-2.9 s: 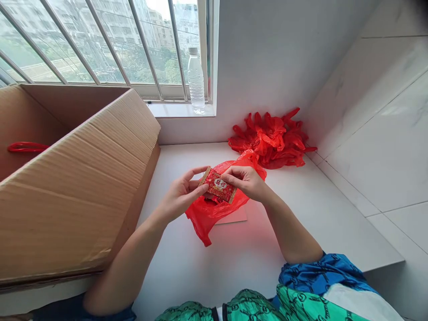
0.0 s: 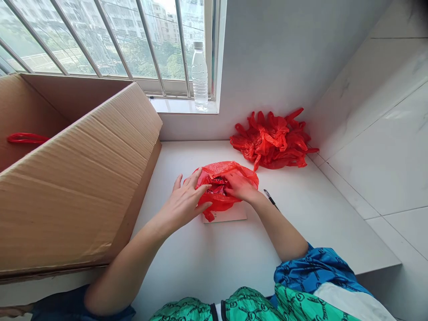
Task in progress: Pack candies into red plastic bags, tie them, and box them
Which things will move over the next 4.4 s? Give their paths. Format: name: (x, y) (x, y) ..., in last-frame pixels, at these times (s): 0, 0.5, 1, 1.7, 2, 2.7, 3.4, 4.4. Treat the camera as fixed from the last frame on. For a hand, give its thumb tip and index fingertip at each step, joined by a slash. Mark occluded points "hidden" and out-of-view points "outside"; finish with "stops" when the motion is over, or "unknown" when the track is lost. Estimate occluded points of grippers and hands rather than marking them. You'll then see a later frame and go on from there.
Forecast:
red plastic bag of candies: (221, 186) (220, 186) (223, 186) (234, 191) (239, 205) (230, 192) (229, 206) (226, 204)
left hand: (210, 202)/(211, 191) (209, 203)/(211, 191) (209, 220)/(214, 206) (176, 168)/(164, 170) (167, 147)/(157, 139) (174, 158)/(142, 126) (220, 182)/(222, 165) (227, 186)/(224, 192)

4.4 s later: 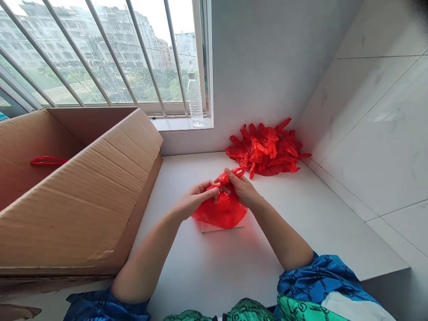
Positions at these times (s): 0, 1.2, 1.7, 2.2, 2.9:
left hand: (219, 191)/(218, 197) (178, 189)/(180, 182) (218, 204)/(218, 189) (217, 206)/(216, 193) (217, 206)/(217, 193)
right hand: (225, 169)/(214, 185) (260, 208)/(254, 218) (214, 212)/(215, 183) (214, 215)/(214, 189) (215, 214)/(214, 190)

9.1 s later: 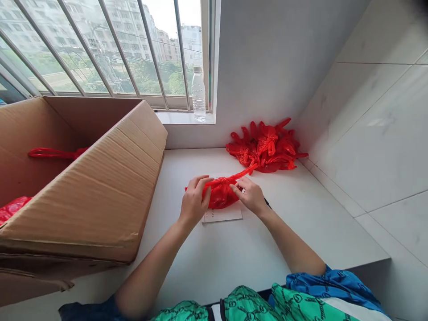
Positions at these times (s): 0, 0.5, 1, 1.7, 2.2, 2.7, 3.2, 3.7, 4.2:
left hand: (211, 190)/(216, 183) (210, 183)/(214, 182) (219, 196)/(220, 187) (193, 194)/(201, 206) (227, 206)/(227, 204) (209, 221)/(211, 201) (209, 204)/(205, 210) (214, 193)/(216, 190) (207, 211)/(208, 205)
right hand: (233, 185)/(236, 191) (231, 183)/(231, 186) (229, 192)/(230, 182) (241, 187)/(236, 186) unknown

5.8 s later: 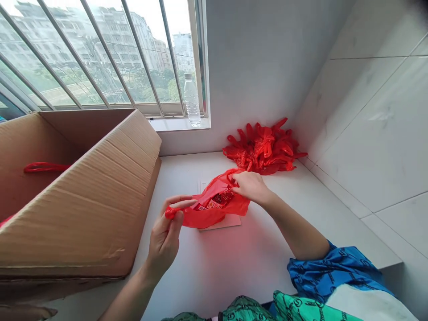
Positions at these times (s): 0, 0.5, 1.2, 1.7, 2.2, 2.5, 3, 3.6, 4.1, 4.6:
red plastic bag of candies: (214, 203) (213, 193) (212, 203) (212, 204) (210, 206) (211, 206) (208, 202) (214, 205) (215, 207) (215, 209)
left hand: (179, 210)/(194, 202) (169, 144)/(183, 142) (209, 177)/(213, 162) (214, 184)/(218, 173) (207, 174)/(216, 173) (211, 179)/(212, 169) (192, 172)/(194, 166) (196, 197)/(194, 189) (214, 203)/(212, 188) (215, 205)/(214, 193)
right hand: (233, 185)/(236, 183) (246, 131)/(237, 136) (217, 163)/(213, 168) (216, 183)/(215, 177) (219, 182)/(216, 185) (219, 181)/(214, 185) (228, 196)/(228, 198) (244, 208)/(243, 186) (215, 213)/(216, 185) (214, 215)/(214, 189)

